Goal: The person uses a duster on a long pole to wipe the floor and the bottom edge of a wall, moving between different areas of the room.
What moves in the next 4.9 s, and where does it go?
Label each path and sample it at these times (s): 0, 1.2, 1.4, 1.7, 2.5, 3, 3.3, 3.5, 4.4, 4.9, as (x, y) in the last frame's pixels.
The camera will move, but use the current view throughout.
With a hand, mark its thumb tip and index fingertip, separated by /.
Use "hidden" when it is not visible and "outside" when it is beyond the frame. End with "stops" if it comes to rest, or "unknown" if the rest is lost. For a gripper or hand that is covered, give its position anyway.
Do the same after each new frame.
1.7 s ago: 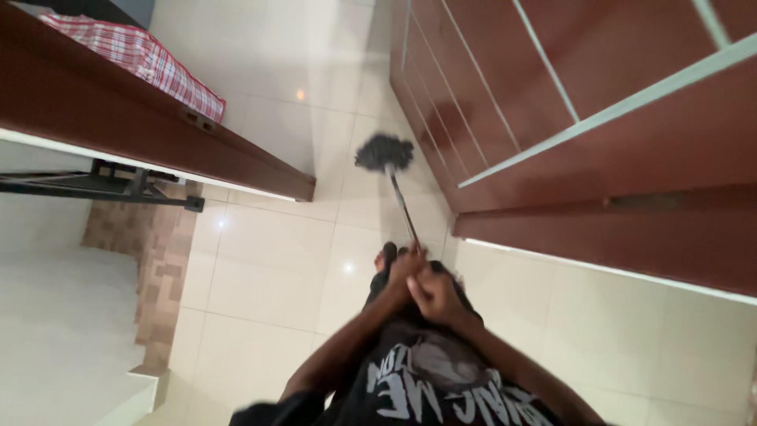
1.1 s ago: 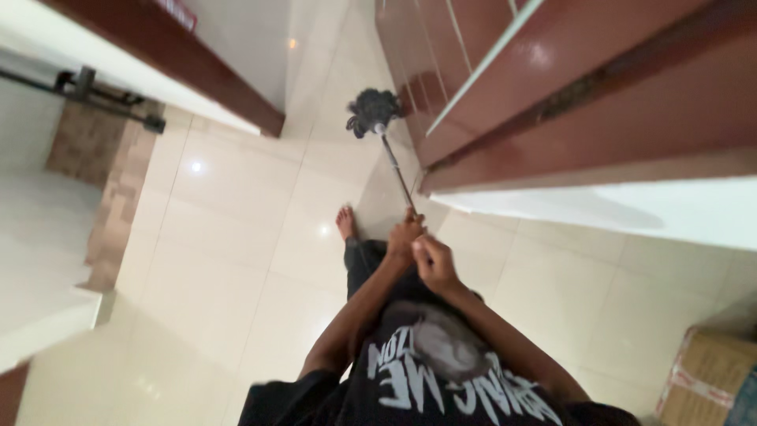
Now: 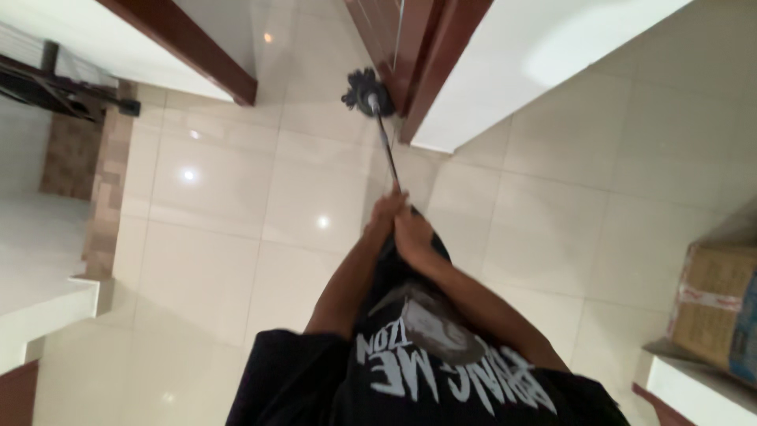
black mop duster on a long metal pole: (376, 109) (359, 156) (339, 115) (295, 123) (225, 82) (242, 119) (265, 136) (246, 108) (329, 131) (342, 101)
left hand: (409, 208)/(409, 190) (417, 237)/(411, 228) (392, 200)/(385, 187) (359, 188)/(344, 176) (289, 166)/(289, 156) (279, 166)/(274, 165) (336, 204)/(333, 197) (330, 179)/(324, 173) (389, 210)/(384, 187) (402, 206)/(401, 178)
right hand: (402, 212)/(405, 213) (420, 266)/(421, 246) (383, 215)/(386, 208) (359, 220)/(359, 211) (289, 189)/(290, 185) (253, 172)/(258, 170) (331, 226)/(334, 225) (331, 195)/(335, 196) (388, 214)/(383, 193) (410, 205)/(408, 186)

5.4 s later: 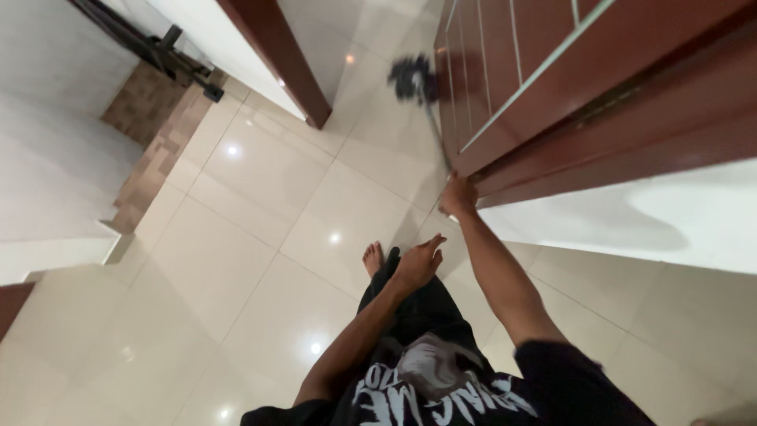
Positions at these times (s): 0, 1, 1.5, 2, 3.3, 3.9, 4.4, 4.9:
black mop duster on a long metal pole: (420, 89) (406, 93) (420, 172) (425, 202) (405, 254) (396, 242) (341, 218) (285, 195)
left hand: (440, 253)/(445, 236) (408, 252)/(413, 246) (423, 269)/(427, 263) (450, 296)/(451, 285) (404, 341)/(404, 333) (395, 351)/(406, 327) (338, 299)/(344, 294) (292, 277)/(297, 262)
right hand: (447, 196)/(456, 177) (456, 233)/(451, 230) (459, 271)/(463, 268) (453, 316)/(457, 301) (395, 348)/(403, 343) (393, 348)/(394, 348) (330, 299)/(334, 301) (288, 281)/(294, 280)

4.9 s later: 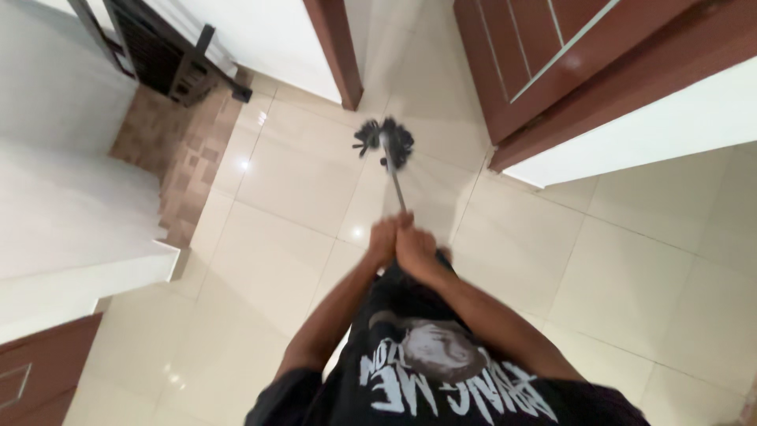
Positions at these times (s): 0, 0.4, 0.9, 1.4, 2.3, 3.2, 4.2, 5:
black mop duster on a long metal pole: (388, 149) (375, 134) (378, 93) (368, 79) (377, 97) (354, 93) (342, 102) (353, 90)
left hand: (408, 230)/(412, 213) (400, 234)/(398, 220) (401, 195)/(400, 185) (382, 190)/(383, 192) (341, 202)/(345, 199) (353, 188)/(356, 167) (349, 203)/(349, 179) (360, 194)/(359, 170)
right hand: (404, 235)/(406, 235) (390, 238)/(393, 234) (394, 207)/(395, 210) (375, 187)/(378, 190) (399, 244)/(404, 250) (354, 193)/(364, 185) (310, 210)/(321, 224) (321, 191)/(330, 205)

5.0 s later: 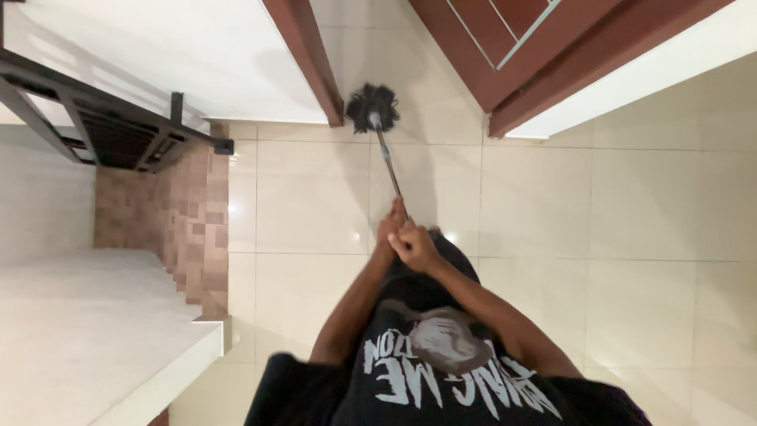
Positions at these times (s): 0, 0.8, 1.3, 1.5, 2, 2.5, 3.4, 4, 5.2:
black mop duster on a long metal pole: (376, 123) (435, 149) (462, 149) (460, 114) (484, 106) (517, 109) (553, 159) (568, 173) (519, 165)
left hand: (409, 217)/(399, 195) (457, 241)/(444, 213) (493, 235)/(481, 210) (485, 215)/(471, 189) (495, 206)/(486, 182) (513, 206)/(507, 184) (552, 246)/(548, 225) (564, 243)/(557, 225) (507, 247)/(505, 219)
right hand: (390, 236)/(402, 245) (447, 261)/(464, 268) (502, 259)/(515, 265) (486, 233)/(499, 239) (504, 219)/(516, 228) (525, 217)/(536, 227) (590, 255)/(597, 269) (593, 259)/(588, 264) (507, 257)/(518, 267)

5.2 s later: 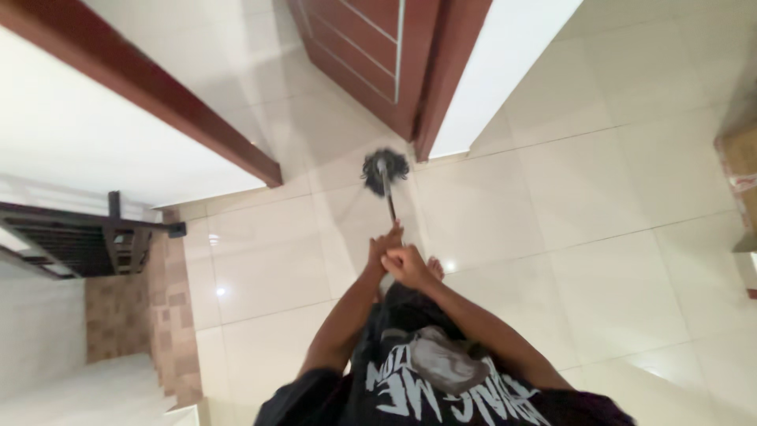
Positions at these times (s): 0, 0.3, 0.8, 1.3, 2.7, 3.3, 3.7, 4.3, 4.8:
black mop duster on a long metal pole: (384, 175) (343, 185) (289, 185) (253, 200) (144, 233) (131, 234) (148, 253) (140, 258) (90, 261)
left hand: (408, 252)/(401, 226) (375, 266)/(369, 243) (338, 255)/(332, 239) (316, 250)/(305, 239) (226, 240)/(213, 237) (213, 223)/(197, 224) (224, 238)/(213, 237) (221, 242)/(210, 244) (214, 250)/(202, 249)
right hand: (383, 258)/(398, 265) (354, 268)/(368, 277) (330, 263)/(338, 253) (313, 263)/(315, 259) (218, 253)/(211, 247) (214, 237)/(213, 237) (226, 243)/(213, 239) (232, 250)/(216, 249) (214, 234)/(196, 228)

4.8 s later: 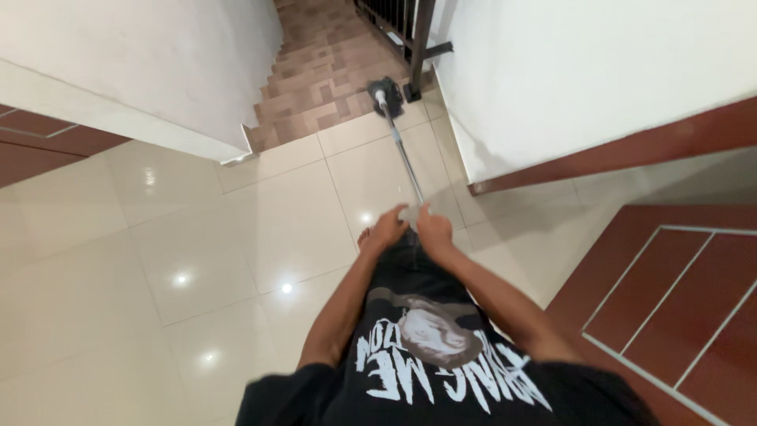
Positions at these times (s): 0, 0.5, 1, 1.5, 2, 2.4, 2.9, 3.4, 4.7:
black mop duster on a long metal pole: (383, 104) (376, 129) (395, 177) (376, 180) (360, 168) (347, 153) (329, 172) (306, 179) (200, 214)
left hand: (407, 222)/(406, 205) (405, 241)/(406, 234) (393, 271)/(396, 268) (403, 285)/(406, 277) (410, 268)/(408, 249) (390, 235)/(390, 222) (372, 245)/(370, 229) (347, 262)/(348, 249) (251, 284)/(256, 270)
right hand: (424, 220)/(428, 201) (415, 222)/(419, 218) (477, 308)/(475, 314) (420, 288)/(427, 273) (407, 264)/(408, 249) (384, 240)/(387, 224) (372, 244)/(370, 225) (339, 256)/(337, 240) (249, 288)/(251, 280)

